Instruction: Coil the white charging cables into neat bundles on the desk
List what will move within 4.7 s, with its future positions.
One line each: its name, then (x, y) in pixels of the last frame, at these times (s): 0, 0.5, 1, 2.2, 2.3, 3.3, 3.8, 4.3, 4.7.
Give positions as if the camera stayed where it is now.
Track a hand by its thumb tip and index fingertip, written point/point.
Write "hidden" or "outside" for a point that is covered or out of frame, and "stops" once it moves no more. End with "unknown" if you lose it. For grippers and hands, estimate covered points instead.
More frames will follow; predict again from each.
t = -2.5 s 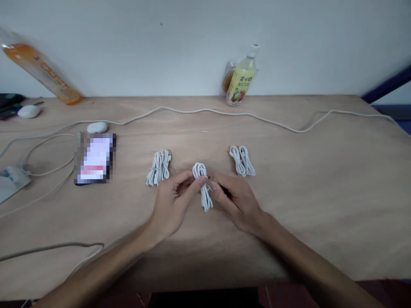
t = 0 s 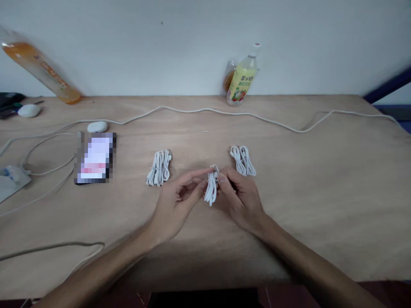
coiled white charging cable: (212, 185) (209, 179) (208, 181) (203, 186) (202, 184) (205, 175) (204, 179) (206, 175) (209, 182)
left hand: (211, 183)/(216, 169) (211, 185)/(214, 185) (210, 187)/(215, 183) (200, 188)/(211, 176) (202, 187)/(211, 178) (206, 180)/(212, 178) (201, 182)/(211, 174) (206, 180)/(213, 178) (210, 179)/(217, 171)
right hand: (216, 176)/(219, 193) (215, 175)/(226, 193) (218, 179)/(221, 195) (213, 189)/(213, 185) (214, 189)/(213, 185) (218, 180)/(211, 175) (210, 183)/(215, 180) (214, 176)/(214, 182) (218, 178)/(211, 182)

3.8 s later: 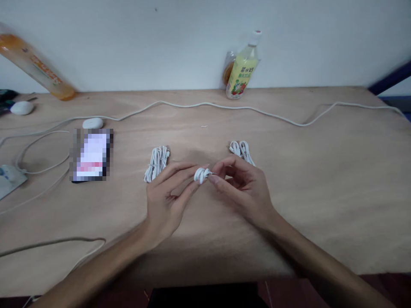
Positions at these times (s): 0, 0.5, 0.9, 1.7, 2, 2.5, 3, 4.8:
coiled white charging cable: (202, 175) (204, 171) (207, 179) (208, 183) (200, 170) (206, 172) (209, 177) (209, 182)
left hand: (199, 178)/(209, 170) (204, 177)/(211, 174) (208, 175)/(215, 167) (201, 183)/(209, 174) (206, 176)/(212, 171) (207, 171)/(218, 173) (213, 175)/(219, 185) (212, 177)/(211, 156)
right hand: (208, 179)/(214, 176) (213, 172)/(213, 178) (217, 174)/(210, 178) (213, 174)/(210, 177) (215, 177)/(211, 174) (217, 164)/(214, 163) (210, 168)/(204, 170) unknown

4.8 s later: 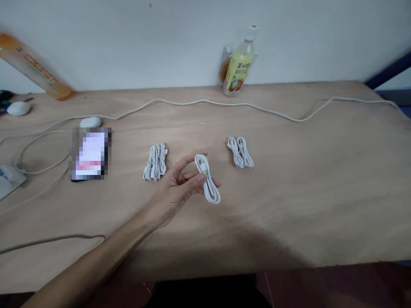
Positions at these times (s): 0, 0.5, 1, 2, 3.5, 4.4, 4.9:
coiled white charging cable: (207, 178) (199, 171) (199, 176) (203, 177) stops
left hand: (209, 172)/(209, 153) (212, 178)/(203, 165) (209, 178)/(209, 171) (208, 180)/(210, 174) (210, 179)/(206, 172) (211, 177)/(208, 166) (214, 182)/(210, 167)

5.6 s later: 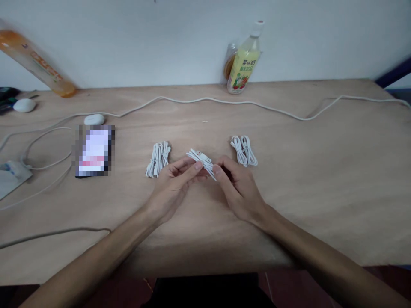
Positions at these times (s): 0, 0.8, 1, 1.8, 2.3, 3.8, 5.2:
left hand: (208, 162)/(207, 163) (209, 164)/(213, 161) (221, 176)/(220, 177) (212, 179)/(220, 158) (207, 178)/(215, 164) (205, 180)/(210, 165) (206, 177)/(212, 167)
right hand: (212, 167)/(214, 180) (205, 170)/(206, 174) (207, 167)/(207, 173) (208, 172)/(203, 177) (207, 173)/(202, 176) (210, 179)/(209, 185) (200, 178)/(208, 182)

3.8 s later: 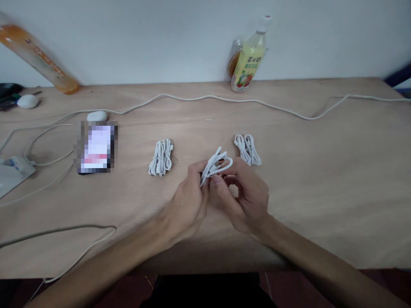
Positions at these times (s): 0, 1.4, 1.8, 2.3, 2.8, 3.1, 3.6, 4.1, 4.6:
left hand: (208, 179)/(214, 163) (209, 176)/(216, 166) (211, 179)/(216, 162) (216, 174)/(218, 174) (220, 172)/(218, 184) (217, 171)/(217, 186) (211, 168)/(221, 163) (212, 169)/(223, 162) (214, 168)/(221, 168)
right hand: (213, 177)/(212, 183) (204, 177)/(211, 180) (212, 171)/(221, 180) (217, 176)/(222, 188) (218, 177)/(215, 188) (218, 177)/(214, 183) (218, 164)/(218, 171) stops

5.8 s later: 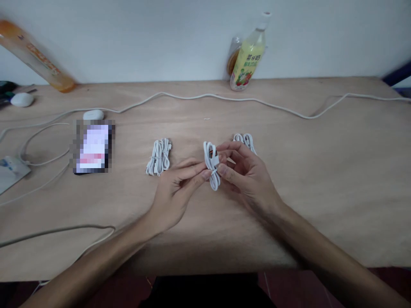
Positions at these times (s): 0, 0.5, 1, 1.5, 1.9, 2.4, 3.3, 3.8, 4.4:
coiled white charging cable: (212, 166) (217, 175) (209, 168) (207, 167) (207, 169) (205, 170) (204, 172) (204, 174) (206, 171)
left hand: (216, 171)/(228, 172) (220, 171)/(225, 186) (217, 173)/(209, 165) (213, 172)/(209, 164) (213, 173)/(211, 166) (213, 172)/(209, 168) (214, 173)/(211, 168) (216, 176)/(211, 159) (213, 175)/(214, 164)
right hand: (212, 165)/(216, 151) (223, 152)/(215, 161) (218, 153)/(222, 163) (215, 155)/(220, 165) (215, 155)/(220, 166) (215, 155)/(223, 174) (214, 158)/(218, 172) (216, 156)/(218, 170) (216, 156)/(220, 167)

